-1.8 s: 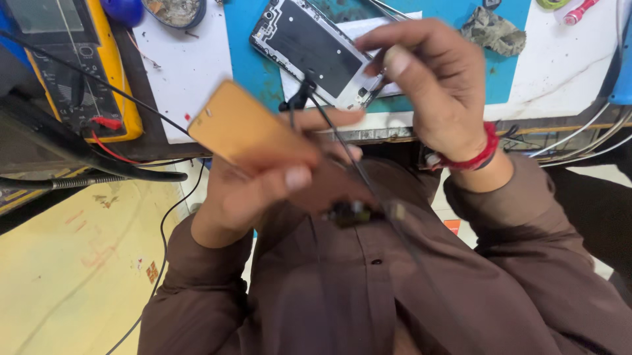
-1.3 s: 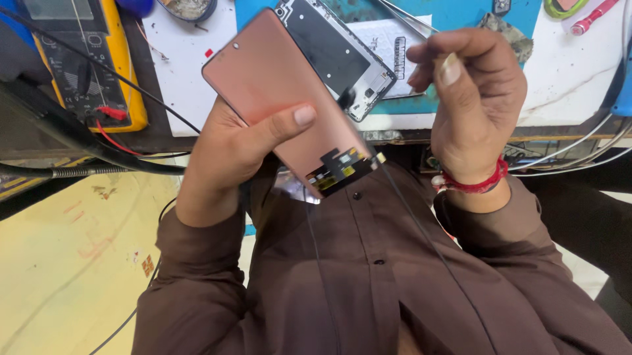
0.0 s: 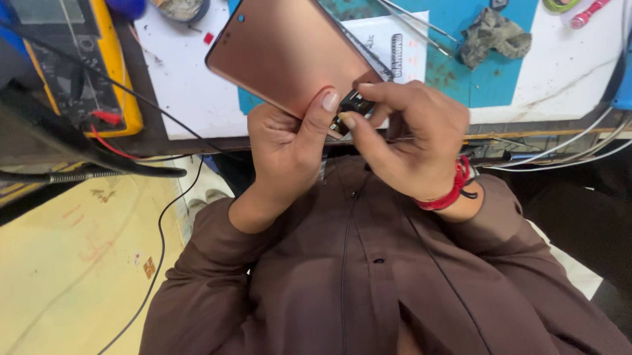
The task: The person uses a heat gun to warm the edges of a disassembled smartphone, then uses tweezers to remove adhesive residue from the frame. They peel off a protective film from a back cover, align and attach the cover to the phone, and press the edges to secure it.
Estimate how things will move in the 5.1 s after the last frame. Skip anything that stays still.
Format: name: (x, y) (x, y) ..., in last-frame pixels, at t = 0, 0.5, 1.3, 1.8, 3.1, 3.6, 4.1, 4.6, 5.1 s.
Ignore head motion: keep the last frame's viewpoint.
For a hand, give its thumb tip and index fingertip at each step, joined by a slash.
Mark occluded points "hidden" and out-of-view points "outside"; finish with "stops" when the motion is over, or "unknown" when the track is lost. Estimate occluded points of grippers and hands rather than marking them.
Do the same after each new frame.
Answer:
phone display panel with copper back: (291, 57) (302, 56) (257, 42) (267, 51) (309, 47) (292, 67) (460, 28) (473, 20) (487, 21)
opened smartphone body with battery: (367, 54) (367, 54) (367, 54) (367, 54) (367, 54) (367, 54) (367, 54) (367, 54) (321, 52)
left hand: (331, 97)/(342, 102) (336, 99)/(348, 108) (297, 68)/(307, 110) (305, 82)/(317, 100) (314, 107)/(311, 77) (300, 82)/(312, 84) (325, 104)/(282, 0) (292, 84)/outside (293, 92)/outside
right hand: (353, 109)/(372, 86) (352, 103)/(367, 91) (362, 147)/(373, 150) (418, 71)/(428, 55) (373, 103)/(385, 88) (387, 119)/(395, 72) (456, 72)/(447, 57) (481, 58)/(474, 45) (495, 58)/(486, 36)

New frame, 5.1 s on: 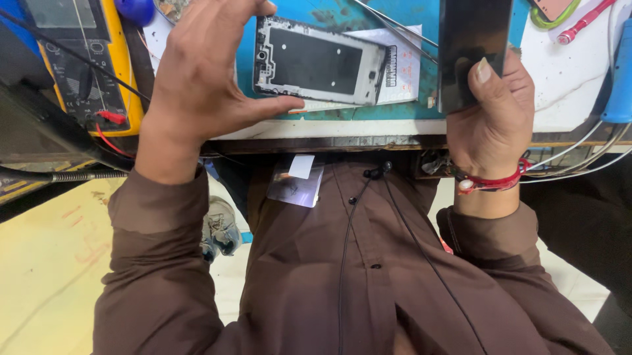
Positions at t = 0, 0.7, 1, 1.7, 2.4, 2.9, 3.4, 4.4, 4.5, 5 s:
phone display panel with copper back: (474, 35) (479, 37) (470, 41) (357, 65) (333, 67) (324, 70) (317, 74) (309, 69) stops
opened smartphone body with battery: (320, 61) (323, 51) (341, 62) (301, 77) (293, 78) (293, 84) (300, 96) (301, 89) stops
left hand: (292, 100)/(263, 9) (362, 99)/(315, 1) (360, 117)/(322, 19) (270, 60)/(319, 40) (268, 65)/(322, 39) (267, 65)/(324, 49) (264, 66)/(319, 21) (269, 85)/(326, 22) (271, 89)/(327, 22) (274, 80)/(324, 22)
right hand: (482, 69)/(474, 49) (489, 68)/(474, 59) (478, 77)/(466, 64) (376, 123)/(386, 99) (360, 128)/(366, 101) (349, 137)/(364, 70) (334, 151)/(365, 67) (311, 171)/(332, 92) (315, 164)/(332, 94) (345, 135)/(334, 89)

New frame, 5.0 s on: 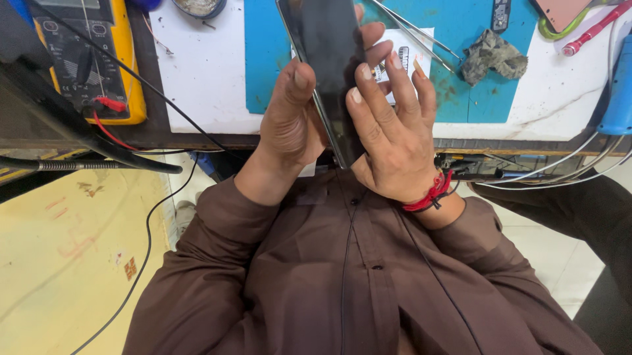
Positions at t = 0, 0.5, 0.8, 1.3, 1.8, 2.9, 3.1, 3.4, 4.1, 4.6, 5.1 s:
opened smartphone body with battery: (320, 89) (324, 82) (322, 89) (316, 83) (321, 82) (300, 83) (302, 84) (301, 85) (302, 88) stops
left hand: (298, 76)/(348, 21) (311, 78)/(352, 24) (309, 69)/(343, 26) (291, 62)/(347, 24) (294, 60)/(344, 28) (333, 99)/(333, 38) (338, 102)/(335, 39) (341, 105)/(338, 41) (347, 109)/(346, 50) stops
right hand: (358, 136)/(352, 89) (358, 125)/(360, 85) (365, 134)/(363, 93) (368, 139)/(364, 94) (374, 126)/(367, 91) (415, 91)/(388, 88) (408, 98)/(391, 88) (403, 101)/(396, 91) (396, 99)/(391, 94) (384, 97)/(394, 95) (369, 91)/(401, 76)

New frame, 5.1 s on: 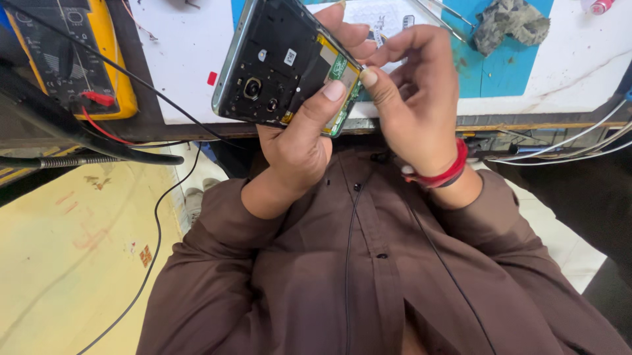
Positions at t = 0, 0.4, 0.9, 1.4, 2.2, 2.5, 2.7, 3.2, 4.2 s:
opened smartphone body with battery: (290, 71) (280, 60) (292, 65) (292, 68) (294, 66) (297, 65) (296, 68) (301, 65) (312, 58)
left hand: (336, 86)/(329, 24) (318, 76)/(315, 14) (232, 42)/(312, 34) (192, 58)/(303, 44) (217, 59)/(301, 24) (219, 56)/(304, 17) (213, 58)/(307, 21) (260, 64)/(306, 14) (353, 108)/(309, 9)
right hand: (362, 69)/(397, 48) (385, 75)/(397, 60) (375, 101)/(395, 76) (376, 104)/(394, 84) (377, 100)/(374, 89) (379, 98)/(376, 93) (377, 99)/(381, 87) (379, 96)/(399, 81) (382, 88)/(417, 76)

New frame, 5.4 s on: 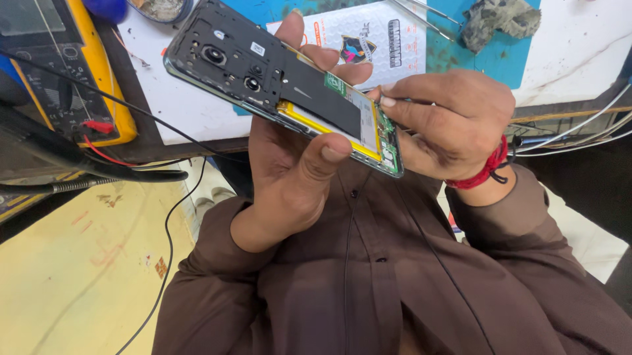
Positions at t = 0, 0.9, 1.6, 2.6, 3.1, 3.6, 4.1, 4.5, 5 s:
right hand: (388, 121)/(385, 107) (379, 133)/(392, 98) (383, 129)/(394, 104) (387, 130)/(383, 108) (389, 136)/(382, 118) (384, 143)/(396, 109) (384, 145)/(392, 112) (385, 142)/(390, 109) (388, 125)/(390, 106)

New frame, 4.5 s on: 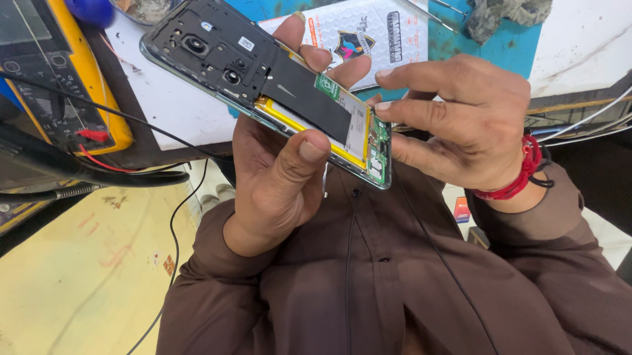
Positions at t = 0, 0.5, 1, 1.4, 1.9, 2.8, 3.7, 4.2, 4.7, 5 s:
left hand: (316, 141)/(290, 43) (320, 140)/(290, 37) (325, 141)/(301, 39) (310, 136)/(308, 38) (305, 134)/(306, 34) (310, 135)/(308, 37) (311, 136)/(309, 40) (304, 135)/(301, 33) (302, 136)/(295, 30) (303, 135)/(291, 31)
right hand: (380, 140)/(384, 107) (383, 123)/(384, 103) (391, 137)/(386, 113) (413, 129)/(436, 91) (412, 122)/(447, 76) (409, 124)/(440, 98) (411, 123)/(432, 118) (418, 146)/(449, 101) (388, 144)/(403, 108) (383, 139)/(400, 107)

